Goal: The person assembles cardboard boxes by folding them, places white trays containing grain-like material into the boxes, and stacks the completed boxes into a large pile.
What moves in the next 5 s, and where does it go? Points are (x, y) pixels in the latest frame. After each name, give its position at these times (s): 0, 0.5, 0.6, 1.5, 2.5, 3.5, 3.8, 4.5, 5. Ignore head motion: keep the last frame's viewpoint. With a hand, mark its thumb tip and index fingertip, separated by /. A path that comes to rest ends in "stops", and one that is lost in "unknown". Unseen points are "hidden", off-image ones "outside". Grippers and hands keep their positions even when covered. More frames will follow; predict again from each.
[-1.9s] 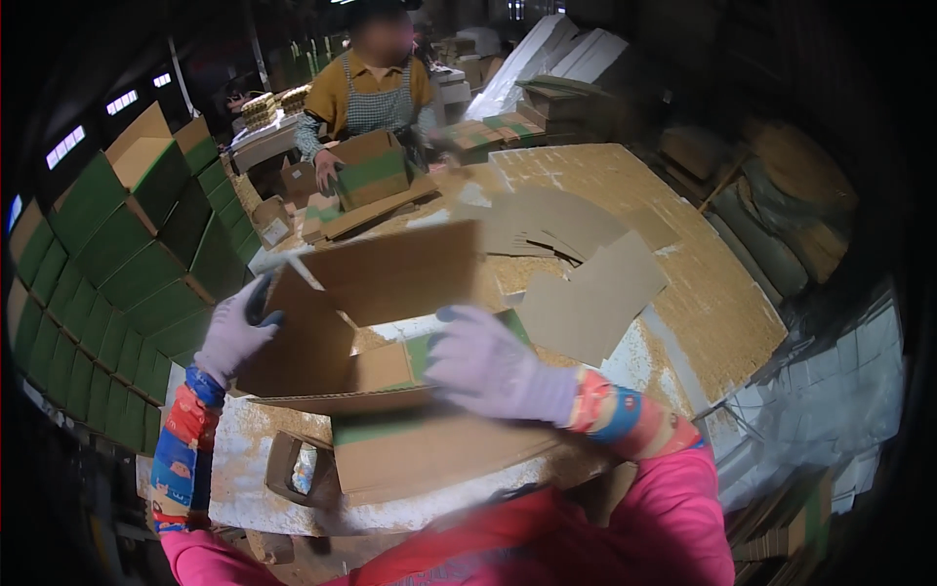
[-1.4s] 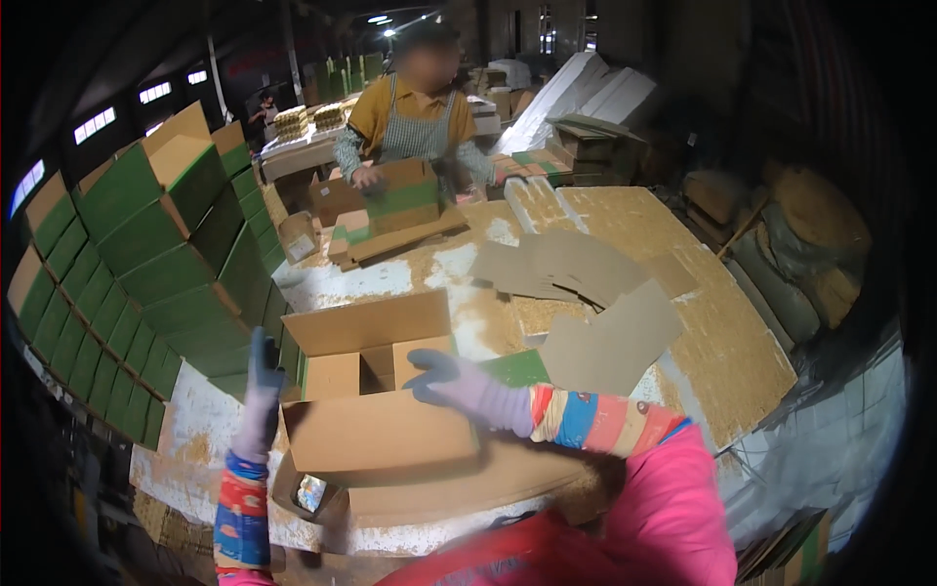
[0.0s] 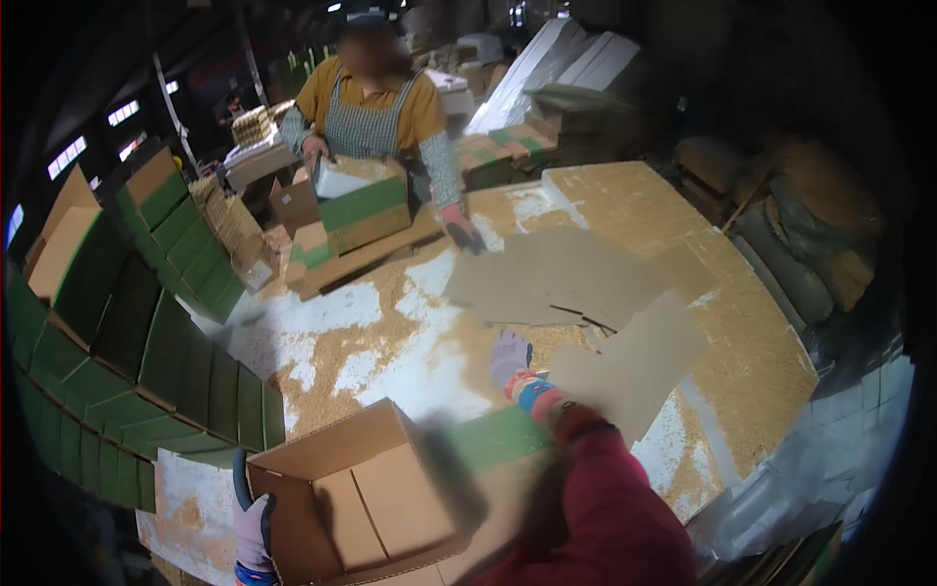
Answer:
green and brown cardboard box: (359, 498) (354, 501) (357, 504) (391, 511) (403, 494) (391, 500) (396, 508) (410, 497) (358, 341)
white foam tray of grain: (542, 352) (473, 349) (461, 361) (298, 456) (378, 521) (401, 513) (401, 513) hidden hidden
flat cardboard liner sheet: (632, 366) (632, 366) (632, 366) (632, 366) (632, 366) (605, 372) (551, 329) (436, 498) (375, 318)
left hand: (267, 502)/(241, 450) (268, 509)/(242, 460) (270, 509)/(244, 460) (295, 460)/(288, 428) (314, 540)/(309, 532) (300, 504)/(288, 465) (312, 525)/(303, 489) (355, 507)/(358, 483) (216, 408)/(227, 374)
right hand: (483, 362)/(498, 349) (481, 330)/(505, 316) (474, 345)/(486, 326) (345, 345)/(341, 322) (429, 489)/(443, 468) (580, 383)/(578, 328) (504, 348)/(493, 319) (515, 492)/(496, 468) (474, 323)/(462, 304)

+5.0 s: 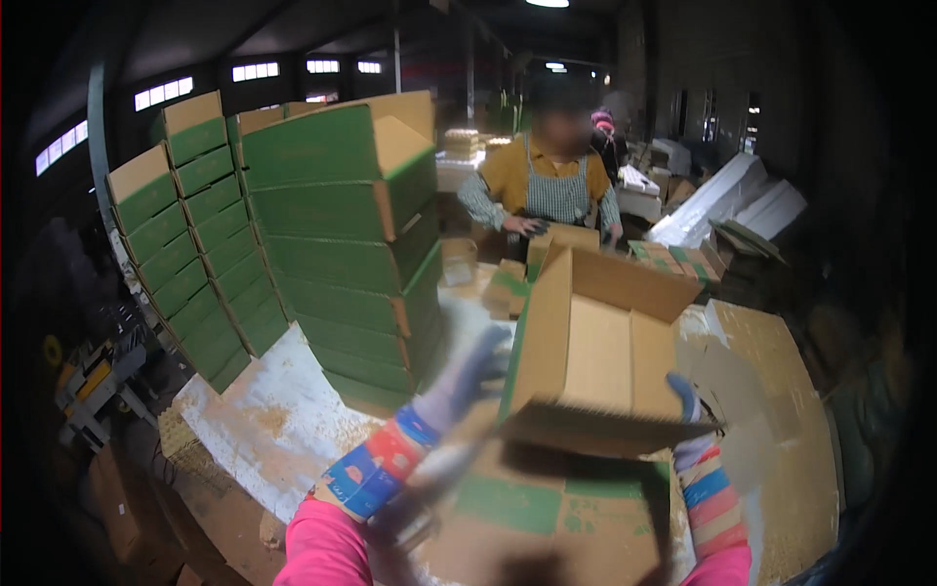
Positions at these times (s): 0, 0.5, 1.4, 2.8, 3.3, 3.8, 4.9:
green and brown cardboard box: (603, 359) (389, 80) (345, 87) (345, 87) (345, 87) hidden hidden
green and brown cardboard box: (549, 520) (549, 520) (561, 514) (560, 488) (541, 490) (553, 485) (556, 487)
left hand: (489, 352)/(499, 334) (265, 159)/(285, 163) outside/(526, 542) (517, 468)/(479, 398) (477, 474)/(458, 460) (461, 443)/(470, 406) (481, 456)/(498, 427)
right hand: (675, 379)/(664, 367) (519, 83)/(479, 96) (546, 566)/(569, 520) (624, 447)/(648, 398) (612, 479)/(606, 464) (629, 551)/(646, 510) (779, 561)/(774, 547)

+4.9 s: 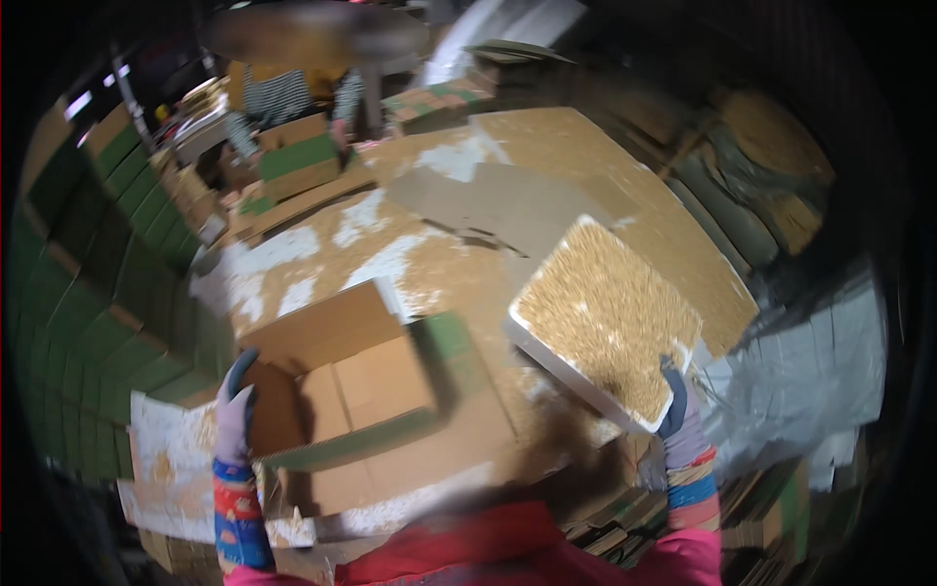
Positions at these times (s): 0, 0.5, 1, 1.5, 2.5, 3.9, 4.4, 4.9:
green and brown cardboard box: (337, 381) (354, 434) (360, 442) (323, 382) stops
white foam tray of grain: (605, 322) (345, 324) (363, 356) (370, 375) (372, 382) hidden hidden hidden
flat cardboard liner sheet: (547, 291) (547, 291) (547, 291) (547, 291) (513, 248) hidden hidden hidden
tall stack of green boxes: (95, 293) (95, 293) (95, 293) (95, 293) (95, 293) (93, 265) (98, 243) (66, 358)
left hand: (248, 391)/(249, 357) (256, 376)/(257, 351) (263, 369)/(252, 340) (279, 468)/(276, 470) (220, 460)/(211, 441) (130, 358)/(112, 382) (128, 370)/(114, 377) (106, 447)/(97, 455)
right hand: (668, 365)/(654, 346) (383, 311)/(370, 301) (398, 341)/(408, 316) (380, 409)/(386, 372) (544, 261)/(546, 242) (234, 275)/(248, 284) (193, 312)/(212, 332) (153, 380)/(163, 402)

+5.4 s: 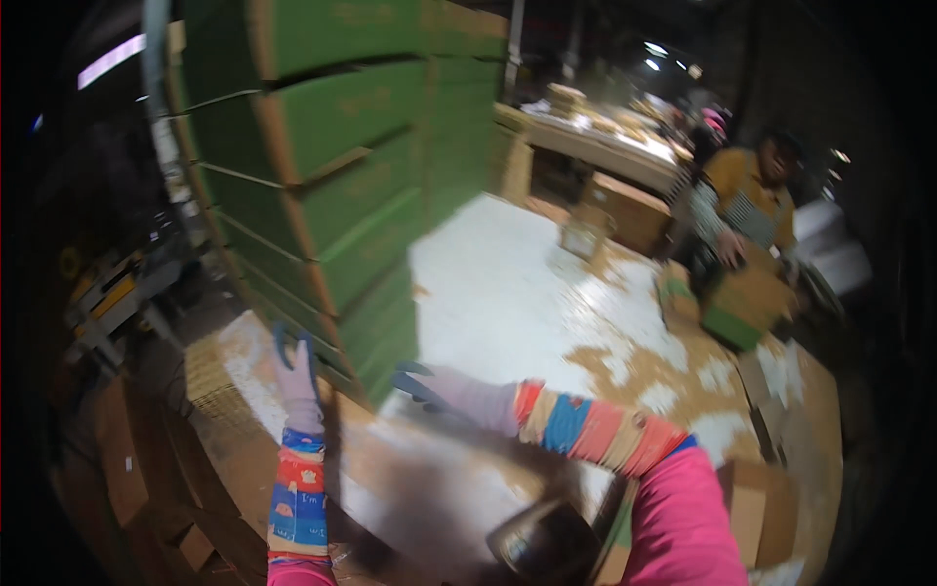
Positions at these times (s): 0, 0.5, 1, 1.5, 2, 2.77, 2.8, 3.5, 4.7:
green and brown cardboard box: (750, 516) (750, 516) (733, 532) (762, 408) (555, 375) (749, 427) stops
flat cardboard liner sheet: hidden (716, 525) (712, 535) (750, 405) (542, 369) (738, 424) stops
tall stack of green boxes: (315, 198) (364, 251) stops
green and brown cardboard box: hidden (655, 528) (655, 528) (655, 528) (655, 528) (729, 536) (732, 539) (775, 520) (743, 542)
left hand: (304, 338)/(283, 321) (647, 523)/(643, 497) (696, 538)/(675, 496) (599, 498)/(585, 471) outside outside/(647, 566) outside/(667, 561) (761, 491)/(744, 477) (739, 521)/(714, 516)
right hand: (404, 389)/(396, 383) (808, 493)/(812, 476) (733, 528)/(729, 503) (776, 423)/(753, 411) (577, 374)/(577, 358) (781, 452)/(785, 439) (791, 462)/(798, 443) (797, 520)/(820, 490) (760, 568)/(789, 524)

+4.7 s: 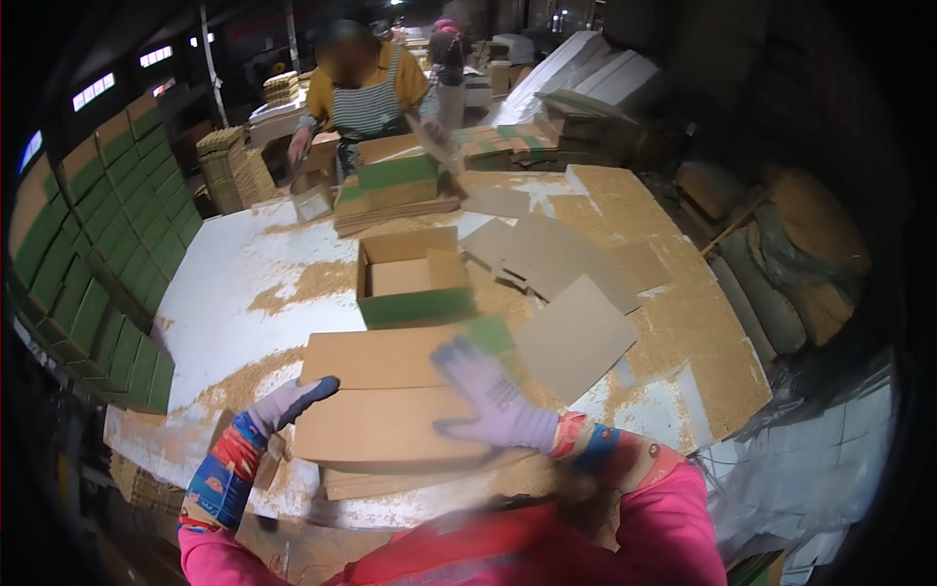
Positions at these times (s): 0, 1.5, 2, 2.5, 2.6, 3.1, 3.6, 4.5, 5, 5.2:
green and brown cardboard box: (395, 398) (424, 384) (452, 384) (405, 440) (411, 438) (459, 384) stops
white foam tray of grain: hidden (596, 422) (631, 278) (441, 376) (438, 378) (438, 390) (458, 398) stops
small colorful printed card: hidden hidden hidden hidden hidden hidden hidden hidden (477, 375) (509, 412)
flat cardboard liner sheet: (574, 337) (574, 337) (574, 337) (574, 337) (574, 337) (574, 337) (574, 337) (584, 324) (567, 242) (534, 187)
left hand: (337, 376)/(345, 379) (312, 380)/(307, 330) (362, 363)/(342, 315) (361, 337)/(364, 327) (375, 339)/(366, 321) (321, 363)/(311, 343) (260, 440)/(250, 440) (279, 423)/(275, 421) (467, 391)/(457, 361) (401, 290)/(379, 254)
right hand: (441, 426)/(446, 360) (627, 403)/(630, 394) (671, 237)/(651, 229) (422, 333)/(411, 317) (420, 337)/(408, 321) (437, 355)/(419, 319) (444, 361)/(440, 356) (622, 322)/(634, 315) (630, 261)/(628, 257) (616, 278)/(598, 282)

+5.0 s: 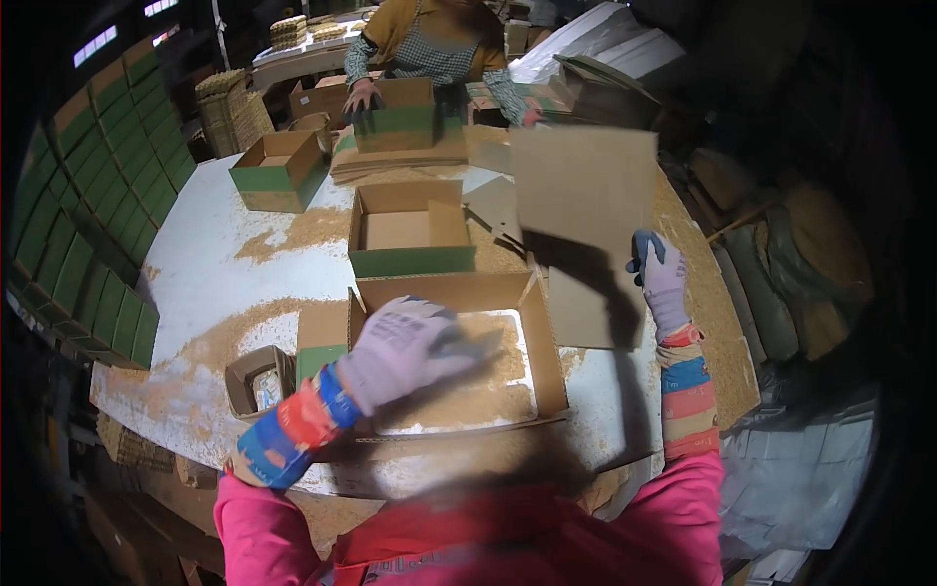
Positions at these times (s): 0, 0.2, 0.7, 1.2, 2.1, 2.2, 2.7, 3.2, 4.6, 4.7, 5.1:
green and brown cardboard box: (454, 359) (454, 359) (454, 359) (453, 364) (401, 225) (405, 220) (406, 208) stops
small colorful printed card: (476, 349) (507, 392) hidden hidden hidden hidden hidden hidden hidden hidden hidden
flat cardboard liner sheet: (583, 212) (563, 149) (459, 362) (468, 368) (392, 221) (402, 218) (408, 207) stops
green and brown cardboard box: (330, 374) (330, 374) (330, 374) (330, 374) (330, 374) (330, 374) (453, 386) (399, 352) (389, 347) (373, 355) (350, 360)
left hand: (463, 365)/(454, 330) (400, 249)/(377, 206) (447, 410)/(448, 373) (402, 381)/(389, 340) (341, 287)/(314, 254) (378, 391)/(352, 322) (335, 446)/(355, 402) (329, 299)/(328, 249) (320, 402)/(313, 377) (288, 355)/(284, 329) (291, 327)/(284, 279)
right hand: (646, 242)/(643, 237) (637, 261)/(616, 262) (520, 338)/(504, 333) (511, 372)/(507, 361) (462, 231)/(473, 223) (485, 232)/(502, 216) (461, 408)/(444, 383) (478, 409)/(478, 376) (465, 417)/(497, 355) (483, 426)/(502, 361) (718, 414)/(702, 410)

